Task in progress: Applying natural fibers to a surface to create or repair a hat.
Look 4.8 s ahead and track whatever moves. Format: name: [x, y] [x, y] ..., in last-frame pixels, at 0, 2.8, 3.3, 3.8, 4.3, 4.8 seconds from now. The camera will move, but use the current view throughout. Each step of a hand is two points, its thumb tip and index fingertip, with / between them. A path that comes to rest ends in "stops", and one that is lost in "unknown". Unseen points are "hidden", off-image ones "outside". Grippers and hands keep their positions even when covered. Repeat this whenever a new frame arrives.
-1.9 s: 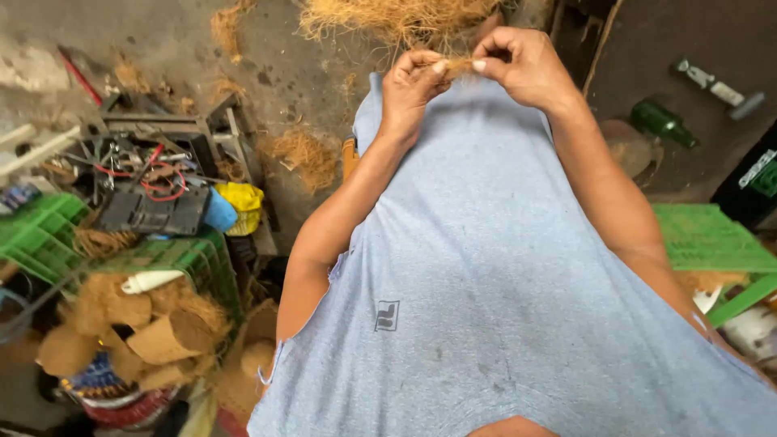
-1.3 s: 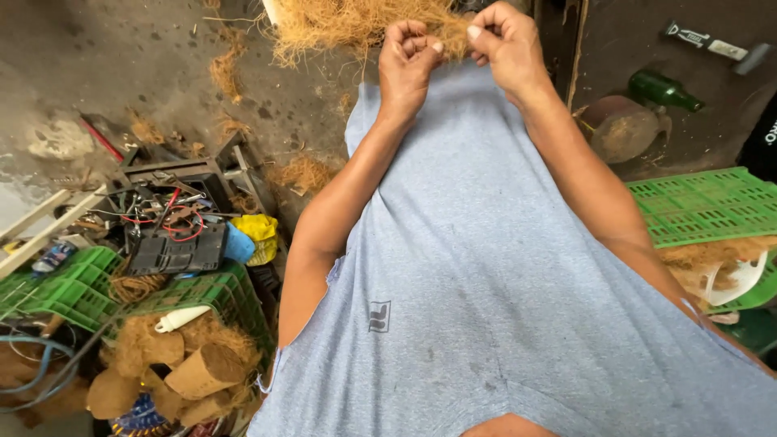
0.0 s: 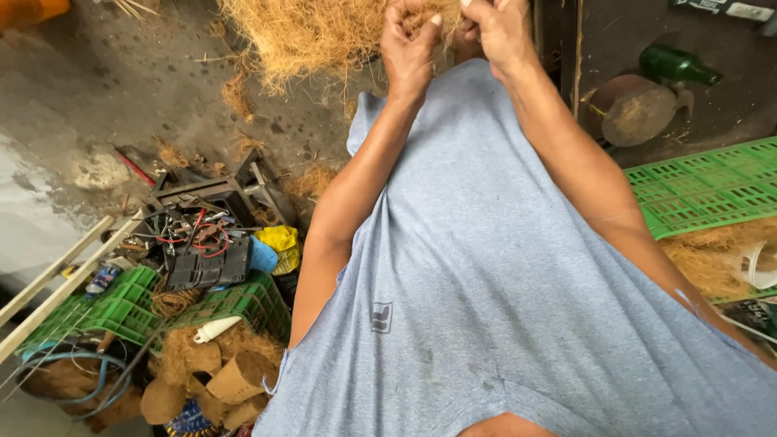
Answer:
tuft of coconut fiber: [444, 17] hidden [434, 10] [438, 2] hidden hidden

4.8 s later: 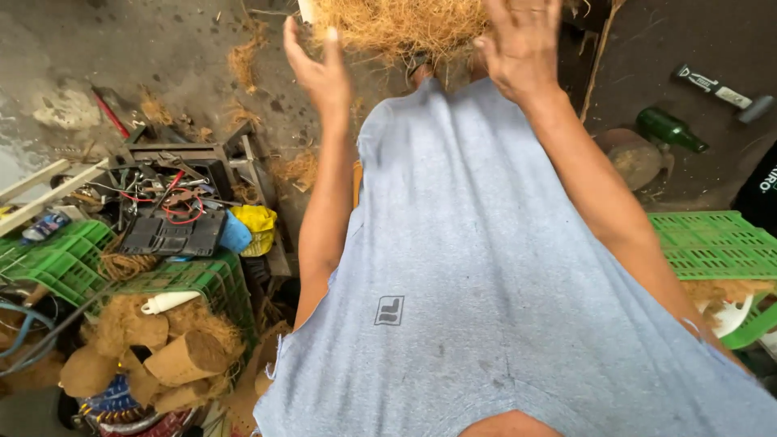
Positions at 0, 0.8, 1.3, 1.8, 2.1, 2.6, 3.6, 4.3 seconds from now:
coconut fiber hat form: [398, 19] [403, 7] [469, 8] stops
tuft of coconut fiber: hidden hidden hidden hidden hidden hidden outside [575, 27]

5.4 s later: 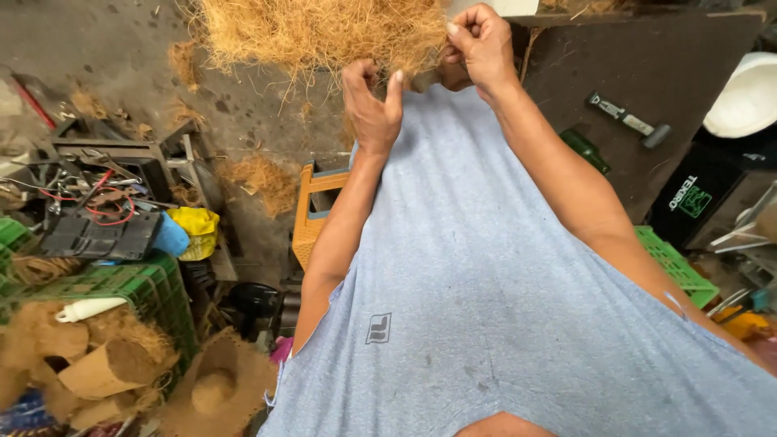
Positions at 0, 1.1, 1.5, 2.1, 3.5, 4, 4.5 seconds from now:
tuft of coconut fiber: [419, 46] [418, 24] [402, 40] [413, 15] hidden hidden hidden
left hand: [396, 73]/[371, 66] [406, 40]/[416, 38] [375, 47]/[375, 51] [420, 49]/[407, 4] outside outside unknown
right hand: [449, 23]/[455, 31] [427, 37]/[429, 39] [421, 39]/[431, 41] [416, 28]/[428, 45] outside outside outside

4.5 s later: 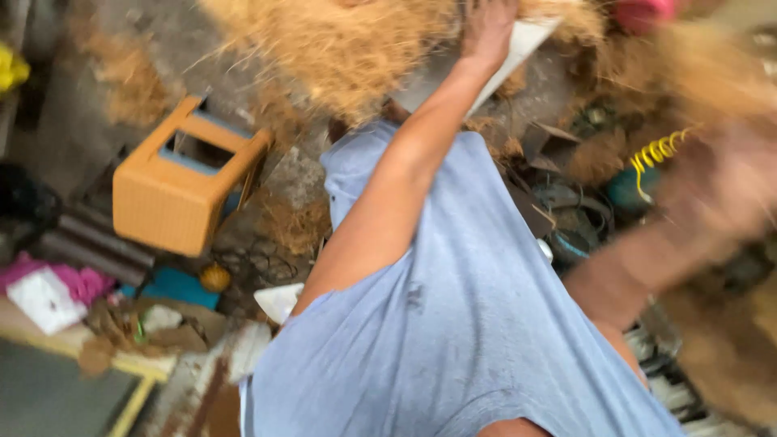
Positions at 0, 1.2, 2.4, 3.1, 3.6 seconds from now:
tuft of coconut fiber: [716, 67] [382, 120] [391, 108] [426, 135] [501, 108]
right hand: [700, 138]/[704, 136] [408, 124]/[409, 122] [405, 115]/[406, 100] [421, 142]/[429, 133] [489, 128]/[509, 79]

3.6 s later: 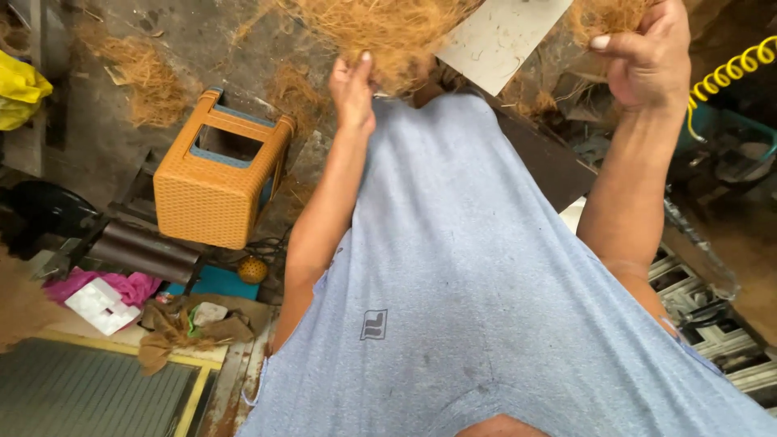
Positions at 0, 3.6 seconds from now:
tuft of coconut fiber: [607, 15] outside
left hand: [367, 54]/[360, 52] [436, 24]/outside
right hand: [589, 43]/outside outside

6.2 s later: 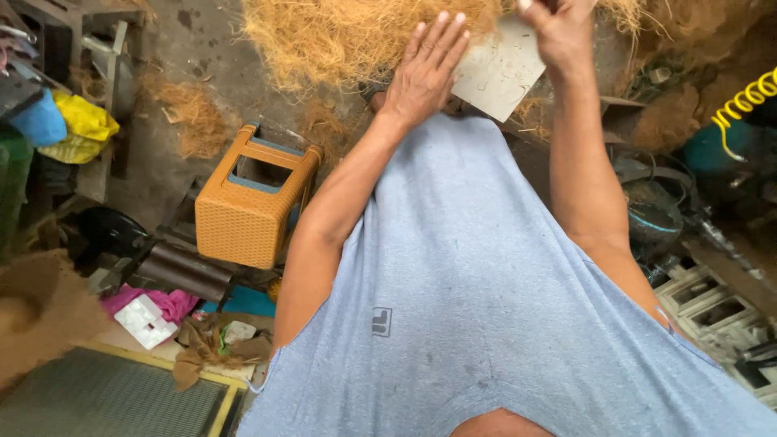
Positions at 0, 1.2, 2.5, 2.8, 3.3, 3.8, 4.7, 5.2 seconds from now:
coconut fiber hat form: [352, 30] [346, 23] [343, 13] [334, 11] outside stops
bundle of coconut fiber: [619, 10] [619, 10] [619, 10] [619, 10] [619, 10] outside outside outside
tuft of coconut fiber: hidden hidden hidden hidden hidden hidden outside [485, 45]
left hand: [454, 70]/[467, 33] [232, 18]/[222, 4] [252, 25]/[263, 37] [251, 29]/[253, 34] [266, 55]/[219, 32] [571, 19]/outside outside [479, 57]/[477, 49]
right hand: [508, 7]/[514, 3] [483, 67]/[483, 66] [326, 97]/[320, 94] [321, 103]/[325, 105] [464, 82]/[460, 70] outside outside [499, 53]/[500, 45]

